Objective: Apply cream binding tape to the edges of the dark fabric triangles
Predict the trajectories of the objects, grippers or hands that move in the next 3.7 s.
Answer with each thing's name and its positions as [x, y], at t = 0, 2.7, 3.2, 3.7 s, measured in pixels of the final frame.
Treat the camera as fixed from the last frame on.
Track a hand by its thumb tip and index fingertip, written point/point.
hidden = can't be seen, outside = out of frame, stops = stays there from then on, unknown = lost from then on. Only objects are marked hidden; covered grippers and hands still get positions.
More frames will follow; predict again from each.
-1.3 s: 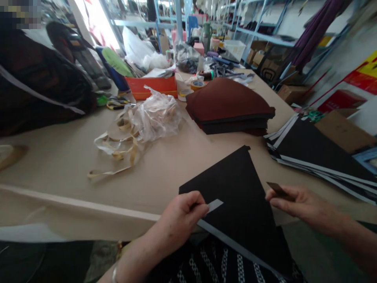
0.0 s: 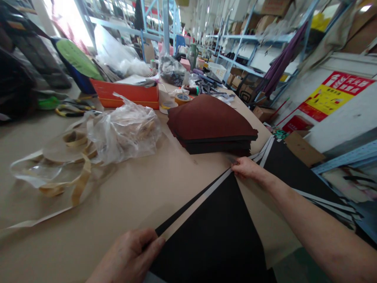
cream binding tape: [194, 206] hidden outside outside
small metal cutting blade: [235, 160] hidden [159, 232] [147, 235]

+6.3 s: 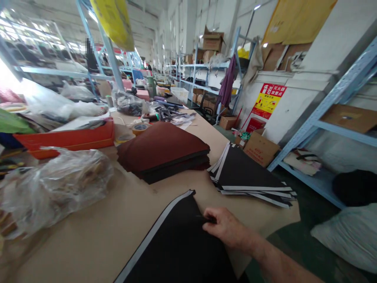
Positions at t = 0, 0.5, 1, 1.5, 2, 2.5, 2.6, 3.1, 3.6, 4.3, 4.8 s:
dark fabric triangle: [177, 248] [188, 228] [203, 201] stops
dark fabric triangle: [165, 145] [165, 145] [165, 145] [159, 139] [162, 168] [169, 216] [170, 230] [165, 220] [161, 225] stops
cream binding tape: hidden hidden outside outside outside outside outside outside outside outside [183, 252]
small metal cutting blade: [206, 219] [191, 185] [179, 157] [174, 143] [165, 162] [152, 189] [148, 196] [145, 237] [144, 254] [173, 252] [224, 194]

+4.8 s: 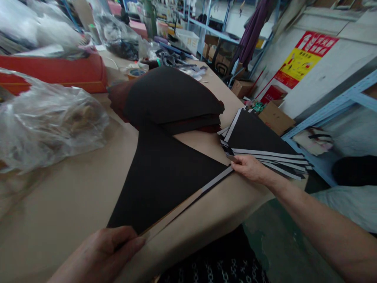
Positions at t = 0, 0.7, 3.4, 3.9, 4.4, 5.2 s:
cream binding tape: [186, 204] [186, 205] outside outside outside [115, 267]
small metal cutting blade: [232, 158] [230, 161] [220, 168] [152, 226] [119, 230] [132, 258]
right hand: [232, 165]/[234, 168] [232, 167]/[235, 171] [214, 183]/[216, 172] [152, 234]/[157, 235] [123, 237]/[130, 240] [136, 263]/[139, 267]

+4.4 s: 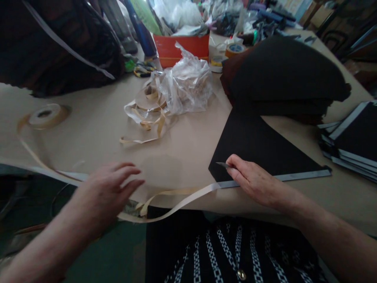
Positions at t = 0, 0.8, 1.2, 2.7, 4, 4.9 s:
cream binding tape: [186, 201] [215, 185] [218, 187] [246, 185] [244, 152] [242, 151]
small metal cutting blade: [224, 165] [224, 187] [222, 185] hidden [301, 128] [297, 125]
left hand: [140, 176]/[142, 177] [208, 188]/[203, 192] [216, 195]/[212, 202] [236, 191]/[228, 197] [223, 164]/[211, 174] [218, 162]/[210, 169]
right hand: [228, 170]/[228, 174] [227, 191]/[228, 195] [227, 192]/[226, 192] unknown

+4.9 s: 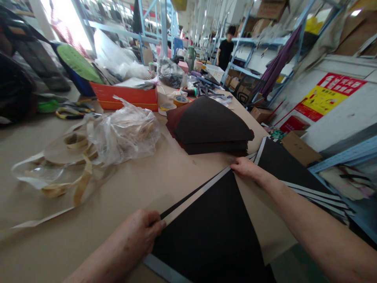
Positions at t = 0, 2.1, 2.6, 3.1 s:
cream binding tape: [196, 197] [103, 276] outside outside
small metal cutting blade: [235, 160] [230, 165] [161, 215] [149, 218]
right hand: [233, 167]/[233, 170] [226, 173]/[228, 171] [159, 225]/[160, 228] [146, 227]/[156, 225]

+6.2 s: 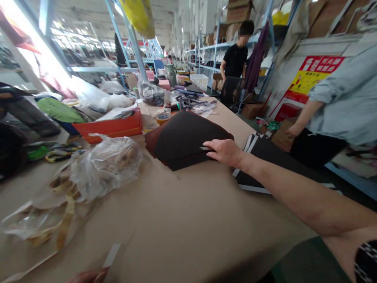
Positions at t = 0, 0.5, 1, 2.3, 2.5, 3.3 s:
dark fabric triangle: [191, 135] [186, 134] [187, 119] [180, 213] stops
cream binding tape: hidden hidden hidden [197, 265] [213, 241] [211, 242]
small metal cutting blade: [206, 148] [191, 148] [200, 124] [208, 231] [246, 191] [252, 198]
right hand: [210, 153]/[205, 144] [198, 154]/[190, 140] [200, 132]/[197, 131] [211, 254]/[215, 254] [244, 209]/[247, 210] [256, 210]/[256, 213]

